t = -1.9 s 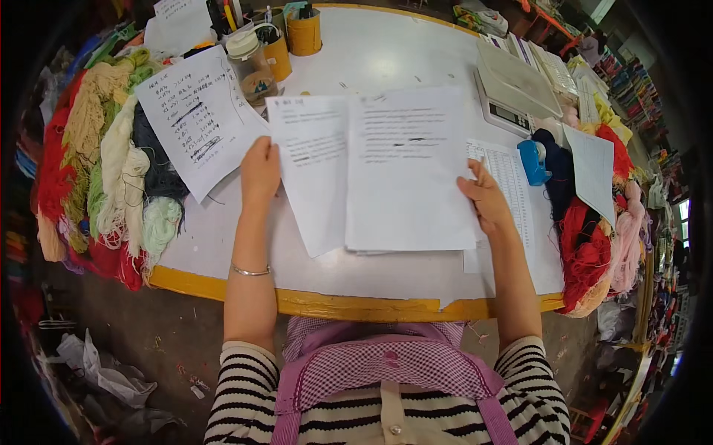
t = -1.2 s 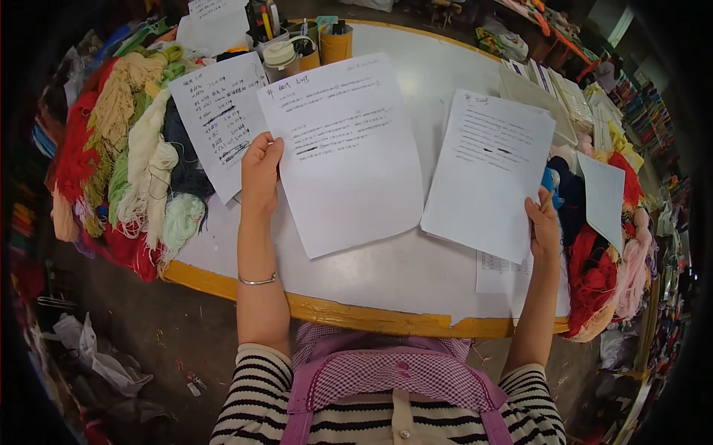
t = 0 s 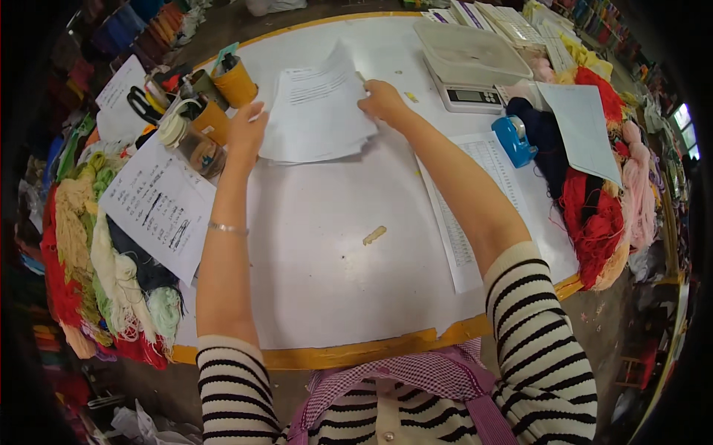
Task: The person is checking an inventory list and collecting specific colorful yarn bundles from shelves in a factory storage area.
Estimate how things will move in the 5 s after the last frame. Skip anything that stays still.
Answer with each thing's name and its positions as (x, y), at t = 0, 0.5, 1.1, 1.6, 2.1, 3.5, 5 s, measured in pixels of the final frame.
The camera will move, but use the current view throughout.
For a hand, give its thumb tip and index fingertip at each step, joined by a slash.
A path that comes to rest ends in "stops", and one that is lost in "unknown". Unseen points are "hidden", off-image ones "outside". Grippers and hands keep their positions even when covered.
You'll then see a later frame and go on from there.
printed inventory table sheet: (474, 206) (474, 206) (474, 206) (474, 206) (441, 206) (267, 206) (77, 340)
wooden pencil: (362, 79) (286, 81) (291, 120) stops
cream yarn bundle: (120, 284) (120, 284) (120, 284) (120, 284) (120, 284) (120, 284) (58, 236)
left hand: (263, 113)/(253, 102) (322, 153)/(315, 137) (352, 190)/(354, 180) (439, 223)/(414, 197) (393, 227)/(393, 227) (253, 282)/(247, 263) (118, 398)/(113, 384)
right hand: (356, 105)/(360, 93) (282, 102)/(297, 86) (570, 152)/(565, 131) (526, 197)/(537, 183) (485, 225)/(488, 209) (416, 228)/(412, 220) (67, 234)/(51, 193)

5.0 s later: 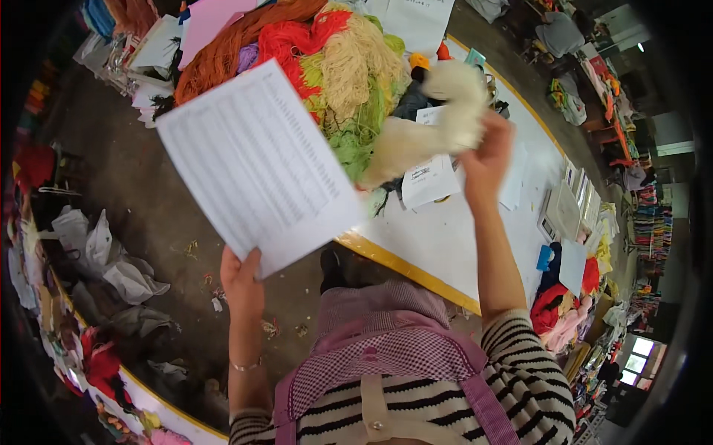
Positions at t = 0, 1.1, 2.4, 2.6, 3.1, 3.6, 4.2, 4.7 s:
printed inventory table sheet: (260, 167) (303, 79) (133, 162) (137, 136) (140, 101) (101, 168) (54, 180) (61, 196)
cream yarn bundle: (437, 125) (527, 279) (527, 279) (527, 279) (527, 279) hidden hidden hidden
left hand: (255, 252)/(248, 231) (281, 192)/(265, 163) (138, 238)/(132, 218) (137, 214)/(132, 192) (154, 199)/(147, 174) (125, 242)/(116, 220) (71, 226)/(68, 213) (73, 215)/(73, 211)
right hand: (455, 145)/(482, 119) (495, 223)/(496, 214) (305, 69)/(333, 53) (282, 65)/(295, 53) (295, 135)/(291, 99) (224, 160)/(222, 161) (93, 165)/(97, 165) (102, 109)/(102, 105)

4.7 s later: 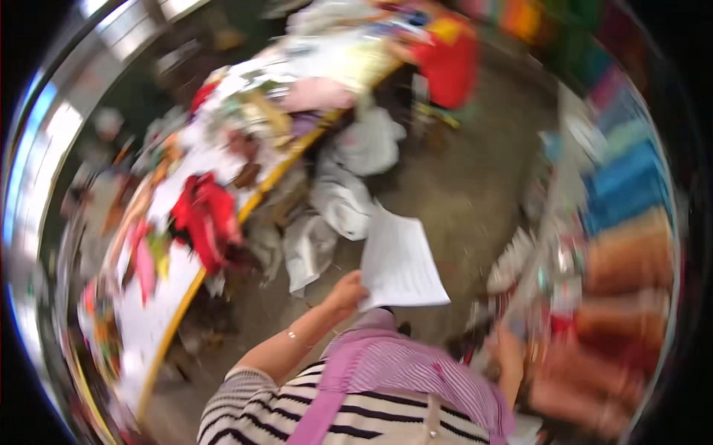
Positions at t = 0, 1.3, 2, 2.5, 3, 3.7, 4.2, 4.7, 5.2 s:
printed inventory table sheet: (399, 261) (516, 89) (514, 14) (500, 9) (485, 9) outside outside outside outside
left hand: (368, 295)/(377, 278) (513, 100)/(512, 98) (514, 23)/(511, 20) (502, 17)/(498, 15) (488, 14)/(485, 14) outside outside outside outside
right hand: (488, 343)/(497, 329) (551, 124)/(552, 123) (559, 135)/(560, 138) (530, 47)/(530, 48) (531, 63)/(532, 66) (442, 3)/(441, 3) outside outside outside

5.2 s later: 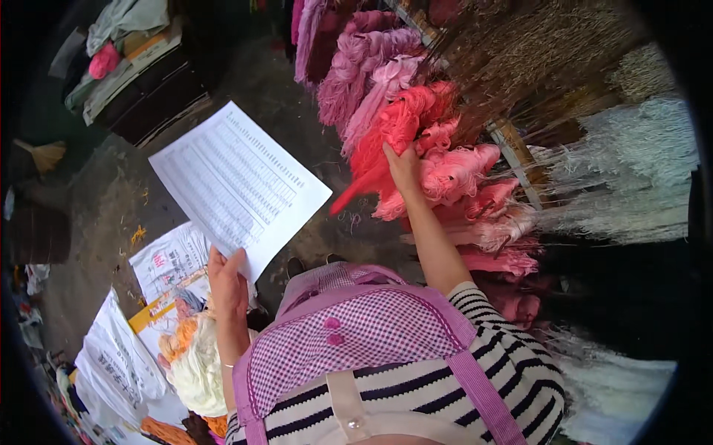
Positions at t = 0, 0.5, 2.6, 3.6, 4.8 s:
printed inventory table sheet: (239, 187) (209, 138) outside outside outside
coral red yarn bundle: (384, 150) (353, 192) outside outside hidden
left hand: (240, 253)/(232, 231) (208, 207)/(200, 183) outside outside outside
right hand: (385, 145)/(398, 134) (382, 149)/(378, 169) outside outside outside

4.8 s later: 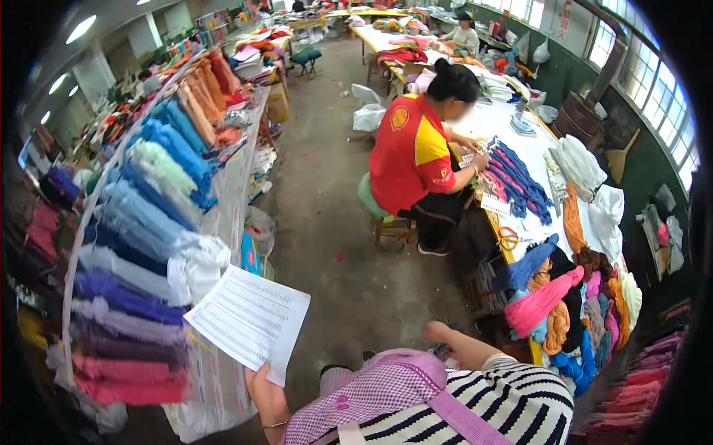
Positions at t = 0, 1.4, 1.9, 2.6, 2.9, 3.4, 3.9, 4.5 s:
printed inventory table sheet: (250, 320) (273, 91) (319, 61) (286, 46) (298, 39) (288, 41) (270, 40) (268, 49)
coral red yarn bundle: hidden (243, 83) (270, 32) (299, 18) (316, 20) (313, 17) (292, 17) (283, 29)
left hand: (270, 369)/(258, 350) (270, 108)/(271, 104) (313, 71)/(316, 70) (288, 52)/(286, 51) (295, 44)/(295, 44) (289, 43)/(287, 44) (275, 41)/(272, 42) (276, 47)/(272, 49)
right hand: (426, 342)/(428, 339) (270, 77)/(267, 78) (278, 71)/(274, 72) (312, 34)/(311, 37) (331, 31)/(330, 34) (321, 31)/(322, 31) (299, 27)/(300, 28) (283, 30)/(283, 31)

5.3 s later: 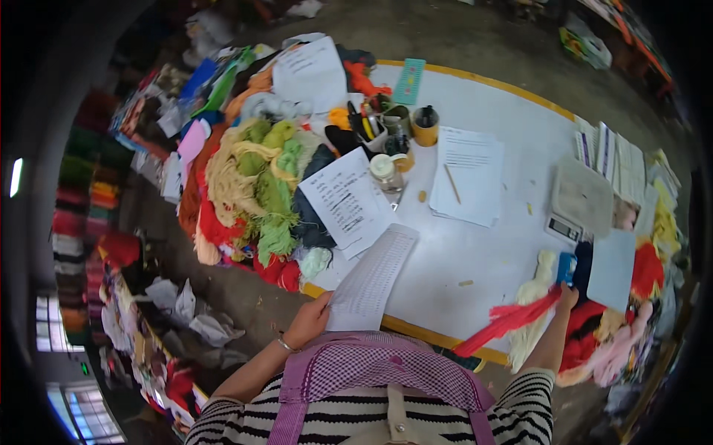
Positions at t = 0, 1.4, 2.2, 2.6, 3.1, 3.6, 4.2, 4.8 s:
printed inventory table sheet: (371, 280) (263, 316) (215, 322) (185, 305) (165, 277) (134, 235) (116, 206) (109, 201)
coral red yarn bundle: (515, 317) (450, 337) hidden hidden hidden hidden hidden hidden
left hand: (327, 309)/(333, 293) (248, 341)/(247, 328) (229, 353)/(227, 347) (196, 329)/(194, 323) (170, 301)/(170, 298) (138, 255)/(138, 252) (122, 220)/(121, 217) (114, 211)/(113, 209)
right hand: (561, 281)/(567, 285) (347, 262)/(354, 254) (247, 226)/(240, 228) (206, 259)/(204, 245) (192, 242)/(198, 236) (90, 265)/(86, 270) (85, 251)/(83, 255) (85, 216)/(84, 219)

